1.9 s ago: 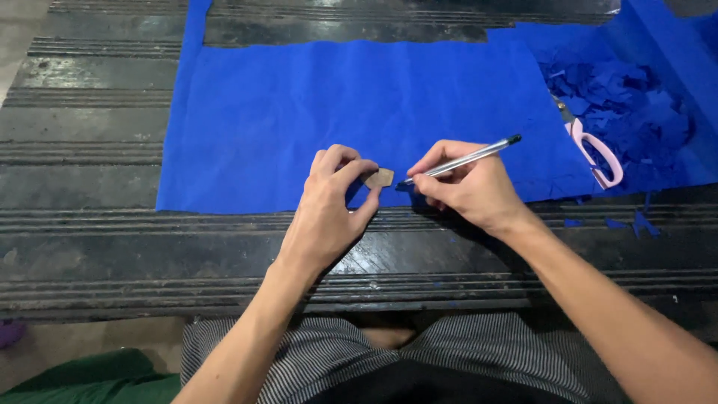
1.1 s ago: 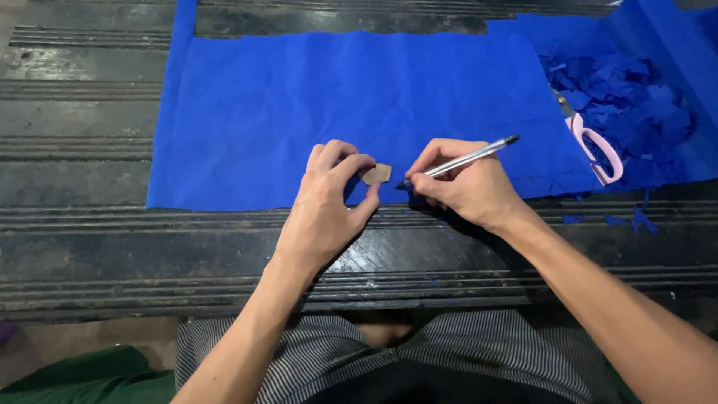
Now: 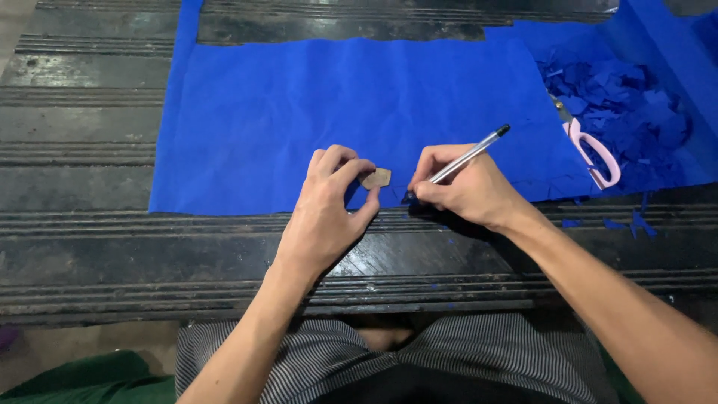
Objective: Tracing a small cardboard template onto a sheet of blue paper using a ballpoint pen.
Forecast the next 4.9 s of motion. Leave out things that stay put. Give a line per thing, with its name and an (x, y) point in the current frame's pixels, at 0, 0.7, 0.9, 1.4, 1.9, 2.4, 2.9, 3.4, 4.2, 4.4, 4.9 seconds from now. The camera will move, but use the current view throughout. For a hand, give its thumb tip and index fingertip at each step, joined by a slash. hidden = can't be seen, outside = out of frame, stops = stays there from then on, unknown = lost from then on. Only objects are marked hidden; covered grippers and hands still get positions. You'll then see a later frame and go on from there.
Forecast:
clear ballpoint pen: (458, 163) (465, 158) (507, 138) (464, 182) (481, 181) (481, 187) (456, 201) (454, 198) stops
small cardboard template: (376, 178) (376, 178) (377, 177) (380, 176) (390, 186) (396, 192) (395, 197) (396, 194) stops
sheet of blue paper: (361, 122) (361, 122) (361, 122) (370, 120) (388, 121) (394, 118) stops
left hand: (374, 191)/(372, 176) (376, 192)/(374, 174) (376, 192)/(373, 174) (378, 189)/(378, 173) (389, 199)/(390, 182) (393, 206)/(393, 190) (390, 210)/(395, 194) (389, 205)/(392, 188) (391, 205)/(391, 187) stops
right hand: (409, 193)/(414, 188) (417, 185)/(420, 184) (470, 118)/(444, 110) (432, 179)/(425, 147) (463, 179)/(442, 149) (450, 175)/(434, 161) (409, 210)/(413, 187) (409, 205)/(414, 187) (406, 203)/(413, 184) (406, 204)/(413, 184) (423, 198)/(416, 182)

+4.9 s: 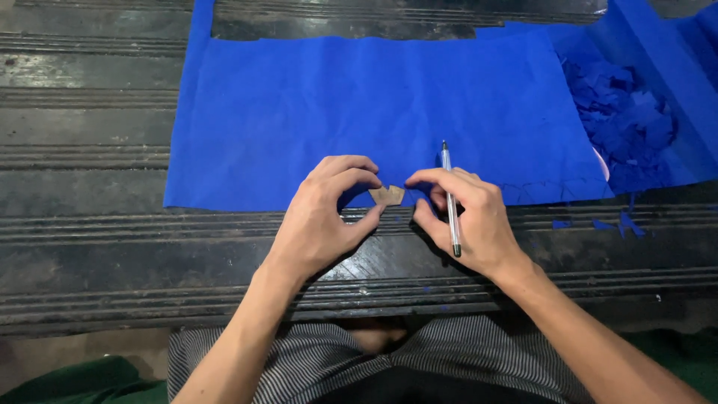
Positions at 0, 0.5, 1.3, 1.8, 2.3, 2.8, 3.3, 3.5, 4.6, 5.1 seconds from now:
clear ballpoint pen: (451, 199) (459, 194) (444, 200) (445, 200) (488, 185) (478, 191) (468, 181) (467, 177) stops
left hand: (381, 209)/(378, 191) (382, 207)/(377, 191) (378, 193)/(379, 187) (381, 197)/(384, 193) (392, 198)/(386, 196) stops
right hand: (415, 201)/(408, 185) (425, 197)/(415, 177) (398, 205)/(406, 189) (399, 205)/(408, 190) (475, 168)/(460, 159) (423, 195)/(429, 184) (421, 199)/(419, 189) (422, 195)/(421, 186) stops

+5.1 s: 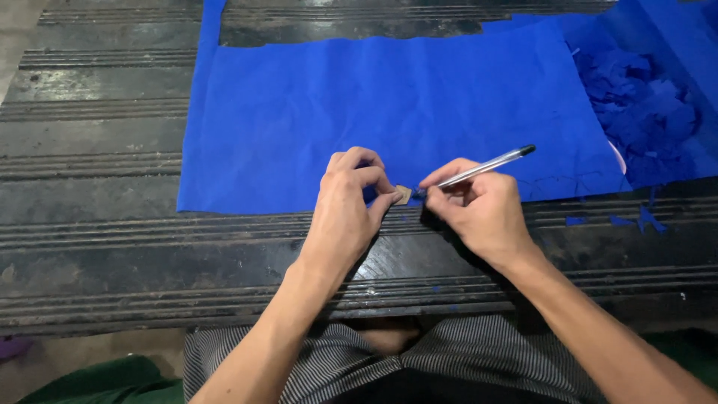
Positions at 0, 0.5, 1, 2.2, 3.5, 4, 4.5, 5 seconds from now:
clear ballpoint pen: (475, 172) (479, 166) (485, 166) (470, 160) (472, 157) (457, 140) (446, 152) (444, 152)
right hand: (428, 192)/(424, 183) (434, 181)/(430, 174) (438, 180)/(431, 171) (424, 177)/(415, 173) (429, 180)/(422, 177) (415, 158)/(408, 165) (400, 166)/(395, 171) (399, 170)/(394, 175)

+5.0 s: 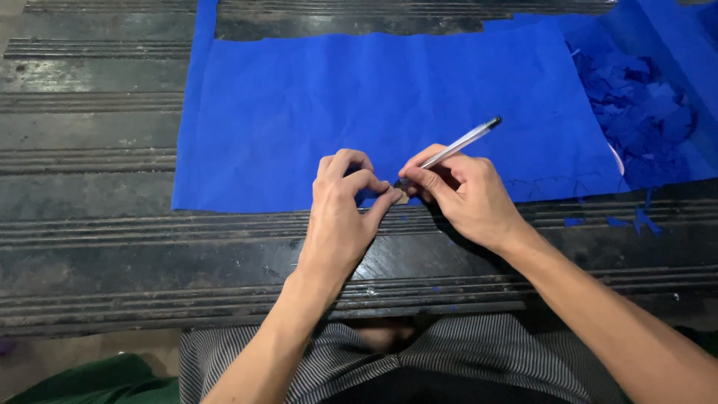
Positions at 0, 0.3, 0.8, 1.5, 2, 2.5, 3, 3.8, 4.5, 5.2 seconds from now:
clear ballpoint pen: (449, 151) (450, 155) (444, 143) (434, 129) (436, 129) (457, 156) (430, 193) (431, 145) (411, 129) (411, 127)
left hand: (398, 194)/(383, 194) (397, 192)/(383, 194) (398, 194)/(382, 194) (399, 194)/(383, 195) (399, 193)/(384, 195) (399, 194)/(382, 193) (404, 197)/(398, 205) (399, 215)/(399, 198) stops
right hand: (403, 169)/(397, 174) (405, 169)/(398, 176) (403, 165)/(400, 176) (398, 155)/(400, 167) (399, 156)/(401, 167) (411, 145)/(406, 146) (400, 193)/(408, 165) (385, 156)/(381, 153) (380, 163)/(377, 163) (379, 161)/(380, 163)

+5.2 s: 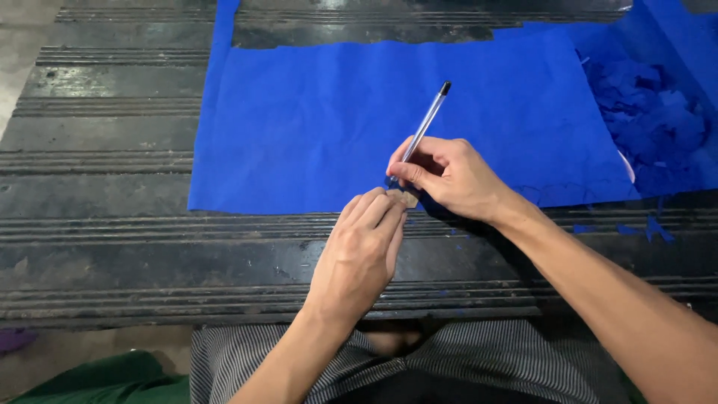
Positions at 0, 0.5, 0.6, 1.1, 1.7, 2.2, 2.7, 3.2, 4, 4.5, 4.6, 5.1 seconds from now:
clear ballpoint pen: (421, 132) (422, 135) (421, 132) (421, 128) (457, 125) (440, 202) (443, 242) (412, 244) (409, 246) (415, 252) (410, 247) (415, 253)
small cardboard template: (405, 199) (406, 201) (407, 200) (405, 201) (406, 200) (403, 202) (403, 197) (391, 198) (389, 194) hidden hidden hidden
left hand: (409, 214)/(408, 203) (412, 215)/(407, 213) (408, 211)/(401, 216) (408, 209)/(402, 217) (409, 209)/(397, 220) (399, 191)/(400, 187) (397, 196)/(399, 172) (389, 195)/(395, 167) (394, 195)/(398, 169) (397, 197)/(402, 174) stops
right hand: (389, 165)/(390, 167) (391, 168)/(391, 172) (392, 167)/(394, 171) (392, 164)/(394, 168) (412, 138)/(409, 141) (414, 200)/(428, 171) (394, 221)/(401, 215) (381, 214)/(387, 218) (380, 206)/(392, 223) (390, 213)/(398, 228) (386, 205)/(395, 221) (390, 210)/(402, 228)

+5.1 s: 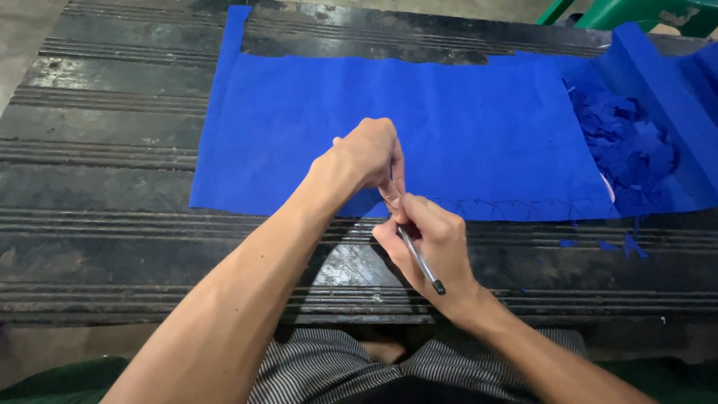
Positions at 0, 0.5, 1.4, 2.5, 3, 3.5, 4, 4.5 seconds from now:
clear ballpoint pen: (417, 256) (424, 256) (421, 247) (488, 206) (484, 216) (484, 220) (492, 214) (484, 215)
left hand: (400, 207)/(404, 186) (400, 208)/(405, 188) (402, 207)/(404, 184) (379, 192)/(383, 178) stops
right hand: (394, 214)/(406, 231) (398, 217)/(414, 236) (392, 210)/(407, 228) (431, 204)/(438, 196) (426, 215)/(434, 210) (426, 220)/(434, 218) (433, 205)/(445, 205) (432, 206)/(440, 207)

